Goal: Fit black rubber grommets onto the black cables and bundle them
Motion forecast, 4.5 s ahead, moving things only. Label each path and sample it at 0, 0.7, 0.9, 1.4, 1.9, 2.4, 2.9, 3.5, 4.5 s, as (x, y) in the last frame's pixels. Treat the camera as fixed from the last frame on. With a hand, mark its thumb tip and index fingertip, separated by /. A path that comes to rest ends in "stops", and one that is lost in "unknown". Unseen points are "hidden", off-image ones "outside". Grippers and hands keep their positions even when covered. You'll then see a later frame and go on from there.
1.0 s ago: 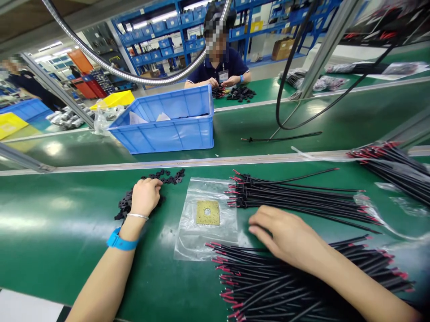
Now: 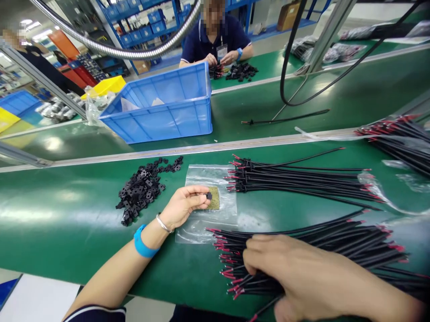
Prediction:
black rubber grommet: (209, 196) (209, 198) (211, 197) (217, 202) (219, 204) (225, 212) (231, 223) (232, 224) (242, 195)
black cable with red wire tips: hidden hidden (320, 224) (328, 221) (330, 224) (327, 228) (312, 235) (309, 233) (304, 197)
left hand: (209, 199)/(208, 192) (210, 201)/(210, 194) (211, 200)/(213, 197) (216, 201)/(215, 206) (221, 208)/(215, 204) (230, 224)/(224, 207) (240, 234)/(237, 219) (240, 232)/(239, 219) (157, 178)/(159, 175)

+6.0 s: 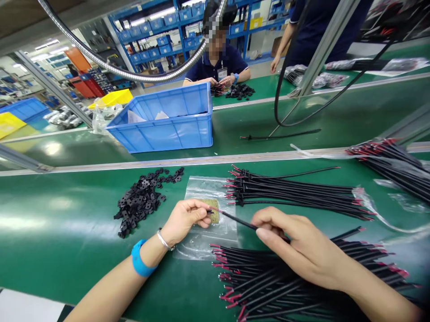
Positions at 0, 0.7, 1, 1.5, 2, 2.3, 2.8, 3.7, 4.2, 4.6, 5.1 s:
black rubber grommet: (209, 211) (210, 208) (210, 207) (212, 211) (220, 224) (227, 233) (232, 239) (238, 222) (241, 201) (239, 199) hidden
black cable with red wire tips: (302, 246) (296, 240) (298, 241) (299, 242) (301, 247) (303, 251) (299, 246) (296, 227) (299, 207) (299, 206) (305, 208)
left hand: (208, 210)/(208, 209) (215, 217)/(216, 218) (208, 205)/(205, 210) (213, 213)/(206, 214) (223, 235)/(214, 218) (234, 246)/(229, 229) (239, 249)/(236, 235) (215, 224)/(217, 210) (162, 193)/(162, 194) (158, 194)/(161, 191) (169, 195)/(172, 190)
right hand: (260, 229)/(256, 230) (255, 220)/(247, 218) (250, 223)/(241, 219) (251, 226)/(243, 222) (249, 235)/(243, 233) (244, 241)/(241, 244) (243, 239)/(241, 250) (248, 223)/(243, 225) (257, 202)/(246, 198) (257, 206)/(247, 200) (257, 265)/(262, 270)

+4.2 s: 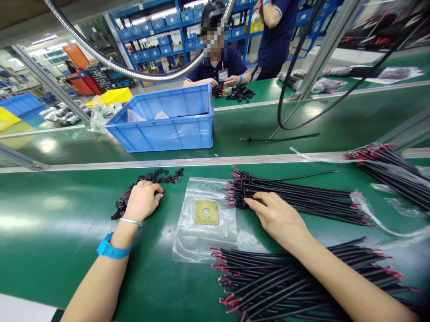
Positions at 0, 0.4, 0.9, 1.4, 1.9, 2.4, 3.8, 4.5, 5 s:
black rubber grommet: hidden hidden hidden (192, 201) (215, 214) (213, 212) (229, 241) (234, 235) (226, 226)
black cable with red wire tips: hidden hidden hidden (302, 240) (321, 235) (310, 241) (304, 255) (303, 245) (296, 237)
left hand: (161, 193)/(161, 194) (157, 194)/(161, 192) (169, 195)/(171, 191) (194, 206)/(194, 193) (212, 219)/(222, 211) (214, 210)/(207, 201) (238, 255)/(234, 237) (228, 241)/(225, 223) (221, 227)/(217, 214)
right hand: (258, 205)/(247, 200) (258, 208)/(248, 203) (258, 269)/(263, 274) (256, 233)/(257, 238) (258, 218)/(254, 218) (251, 227)/(244, 227) (245, 245)/(240, 253) (246, 240)/(241, 240) (252, 232)/(244, 225)

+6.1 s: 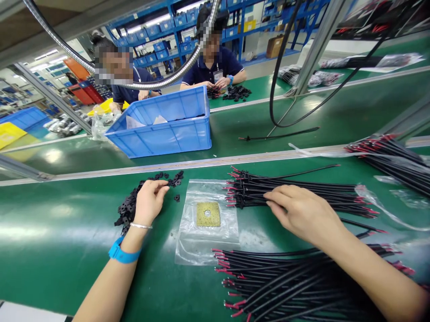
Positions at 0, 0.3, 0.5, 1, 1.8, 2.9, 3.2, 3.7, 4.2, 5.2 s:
black rubber grommet: (170, 183) (200, 208) (206, 210) (214, 215) (212, 215) (231, 249) (234, 247) (234, 237) (233, 235) (239, 202)
black cable with red wire tips: hidden hidden hidden (307, 237) (307, 237) (300, 258) (302, 254) (304, 244) (303, 241) (301, 204)
left hand: (170, 188)/(170, 186) (201, 212)/(201, 203) (207, 213)/(207, 206) (212, 216)/(213, 214) (212, 213)/(208, 218) (240, 262)/(237, 241) (242, 262)/(237, 237) (228, 243)/(225, 226) (227, 241)/(221, 227) (176, 193)/(175, 189)
right hand: (270, 204)/(263, 201) (256, 265)/(255, 266) (259, 264)/(257, 268) (256, 225)/(261, 229) (253, 228)/(249, 229) (244, 249)/(243, 260) (245, 246)/(245, 260) (245, 242)/(240, 244) (249, 238)/(241, 233) (269, 194)/(262, 192)

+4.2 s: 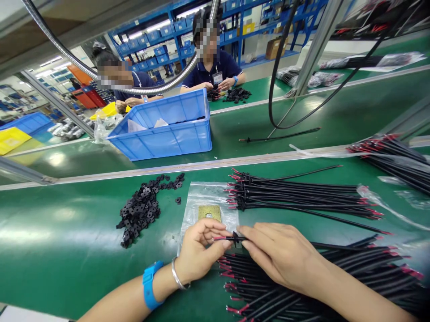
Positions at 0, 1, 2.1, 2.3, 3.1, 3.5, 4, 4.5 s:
black rubber grommet: (234, 238) (241, 204) hidden hidden hidden hidden hidden hidden
black cable with red wire tips: (306, 243) (304, 206) hidden hidden hidden hidden hidden hidden
black rubber grommet: hidden hidden hidden hidden (223, 230) (228, 239) (228, 239) (237, 250)
black cable with red wire tips: hidden hidden (321, 239) (320, 239) (313, 247) (314, 252) (314, 252) (308, 259)
left hand: (229, 244)/(223, 229) (178, 195)/(176, 192) (216, 224)/(221, 223) (218, 225)/(220, 227) (226, 238)/(216, 229) (234, 251)/(222, 230) (233, 250)/(227, 234) (243, 261)/(242, 244)
right hand: (251, 241)/(243, 236) (270, 196)/(264, 194) (258, 229)/(260, 230) (256, 228)/(252, 228) (252, 237)/(243, 233) (250, 245)/(241, 240) (252, 246)/(246, 247) (248, 250)/(247, 262)

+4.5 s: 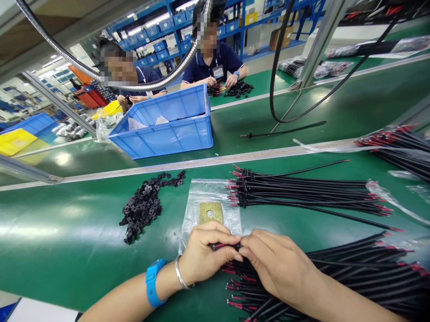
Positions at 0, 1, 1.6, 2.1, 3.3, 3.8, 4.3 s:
black rubber grommet: (237, 247) (236, 229) (243, 200) hidden hidden hidden hidden
black cable with red wire tips: (310, 257) (310, 240) (308, 200) hidden hidden hidden hidden
black rubber grommet: hidden hidden hidden (168, 188) (220, 217) (216, 219) (216, 221)
left hand: (243, 258)/(243, 241) (217, 225)/(221, 211) (176, 188)/(173, 185) (173, 188)/(172, 185) (217, 222)/(219, 221) (213, 212)/(209, 220) (214, 224)/(209, 221)
right hand: (248, 248)/(247, 259) (258, 231)/(243, 227) (264, 193)/(258, 191) (262, 215)/(259, 214) (261, 223)/(255, 222) (253, 231)/(246, 232) (254, 229)/(248, 230)

